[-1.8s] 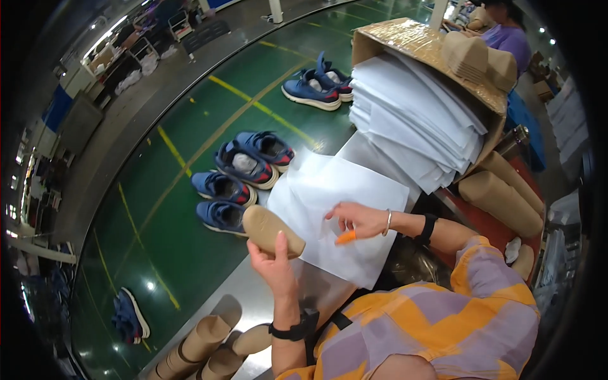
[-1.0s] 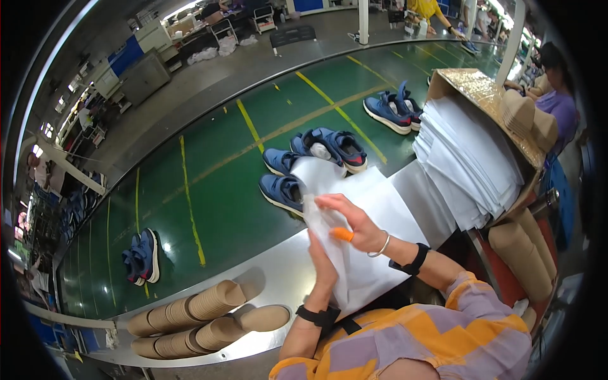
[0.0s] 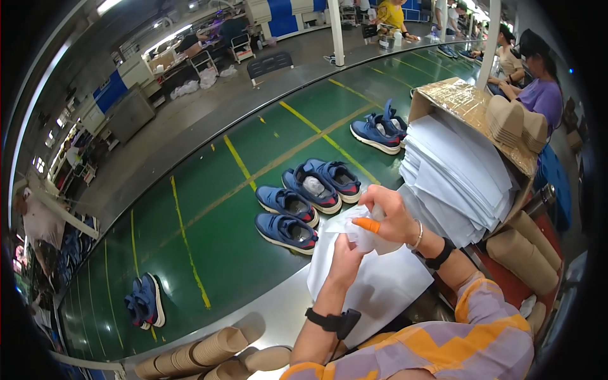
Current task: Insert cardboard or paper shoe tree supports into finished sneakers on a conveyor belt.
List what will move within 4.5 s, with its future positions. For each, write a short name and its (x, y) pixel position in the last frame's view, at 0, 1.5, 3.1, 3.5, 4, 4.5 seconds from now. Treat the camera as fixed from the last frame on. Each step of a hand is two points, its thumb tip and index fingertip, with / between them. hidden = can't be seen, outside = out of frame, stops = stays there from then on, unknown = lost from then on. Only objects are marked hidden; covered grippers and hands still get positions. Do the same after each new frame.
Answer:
white tissue paper sheet: (361, 234) (345, 180) hidden hidden hidden hidden
brown cardboard shoe support: hidden hidden (246, 315) (284, 317) (267, 315) (250, 311)
white tissue paper sheet: (378, 283) (378, 283) (378, 283) (351, 285) (353, 328) (327, 309)
left hand: (371, 239)/(366, 219) (337, 168)/(333, 168) (250, 325)/(241, 313) (286, 313)/(261, 296) (300, 297)/(298, 305) (256, 309)/(244, 300)
right hand: (355, 228)/(360, 206) (345, 181)/(346, 163) (272, 304)/(271, 291) (339, 288)/(329, 282) (317, 315)/(308, 303) (338, 275)/(335, 270)

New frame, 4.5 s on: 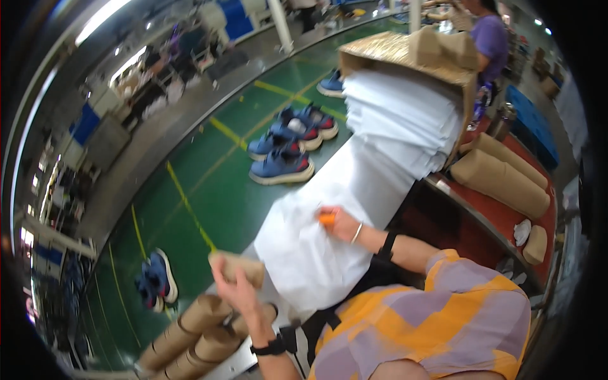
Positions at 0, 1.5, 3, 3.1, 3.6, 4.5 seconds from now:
white tissue paper sheet: (306, 245) (313, 194) (338, 128) (337, 127) (333, 125) (326, 121)
brown cardboard shoe support: (267, 313) (267, 313) (267, 313) (267, 313) (286, 288) (317, 244)
blue sneaker: (281, 168) (281, 168) (326, 142) (337, 137) (320, 130) (320, 130)
left hand: (244, 265)/(232, 259) (325, 194)/(318, 186) (324, 131)/(319, 125) (332, 128)/(328, 124) (320, 122)/(311, 114) (316, 246)/(306, 251)
right hand: (315, 223)/(312, 219) (307, 185)/(317, 177) (340, 131)/(328, 123) (337, 131)/(325, 118) (325, 125)/(323, 114) (356, 199)/(347, 196)

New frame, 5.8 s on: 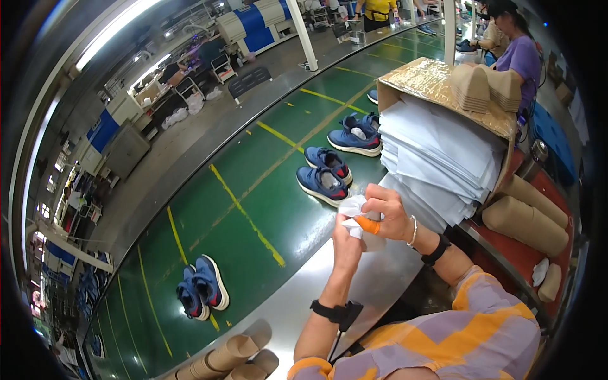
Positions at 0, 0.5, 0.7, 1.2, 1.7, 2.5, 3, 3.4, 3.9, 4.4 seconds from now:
white tissue paper sheet: (356, 217) (382, 229) (376, 216) (369, 184) (384, 188) (319, 183) (324, 168) (306, 155) (328, 180) hidden
blue sneaker: (322, 185) (322, 185) (322, 185) (322, 185) (300, 204) stops
blue sneaker: (329, 162) (329, 162) (329, 162) (329, 162) (311, 183) (310, 183) (304, 180) (296, 174) (310, 180) (325, 181)
left hand: (356, 227)/(351, 211) (377, 240)/(377, 221) (379, 228)/(374, 215) (350, 175)/(343, 167) (330, 197)/(326, 189) (308, 172)/(301, 176) (304, 176)/(295, 173) (316, 168)/(311, 157) (309, 179)/(303, 173) (320, 173)/(315, 171)
right hand: (355, 223)/(363, 210) (364, 225)/(370, 215) (360, 216)/(362, 195) (378, 203)/(377, 178) (389, 203)/(397, 185) (312, 185)/(313, 161) (321, 159)/(328, 154) (317, 167)/(325, 154) (338, 181)/(339, 169) (332, 177)/(328, 164)

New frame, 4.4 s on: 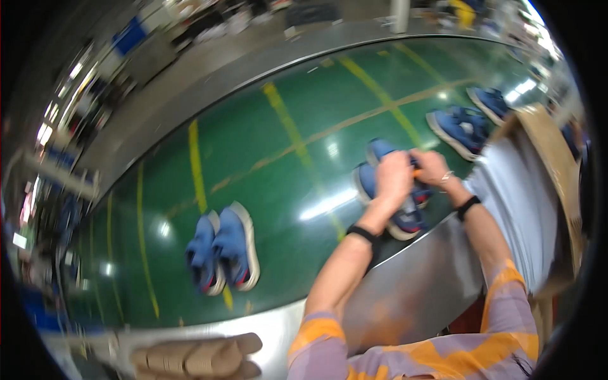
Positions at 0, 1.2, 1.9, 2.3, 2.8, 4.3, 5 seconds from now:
blue sneaker: (399, 171) (435, 148) stops
brown cardboard shoe support: hidden (226, 332) (389, 266) (394, 273) (407, 259) (330, 271) (344, 306)
white tissue paper sheet: hidden hidden (526, 188) (526, 188) (516, 176) (345, 303) (373, 310)
left hand: (407, 165)/(402, 160) (239, 342)/(221, 320) (389, 271)/(377, 270) (401, 280)/(397, 272) (413, 271)/(408, 260) (340, 278)/(331, 265) (365, 312)/(345, 292)
right hand: (409, 171)/(409, 154) (242, 330)/(239, 330) (511, 180)/(512, 172) (522, 177)/(531, 167) (512, 186)/(512, 168) (395, 267)/(406, 250) (360, 250)/(359, 241)

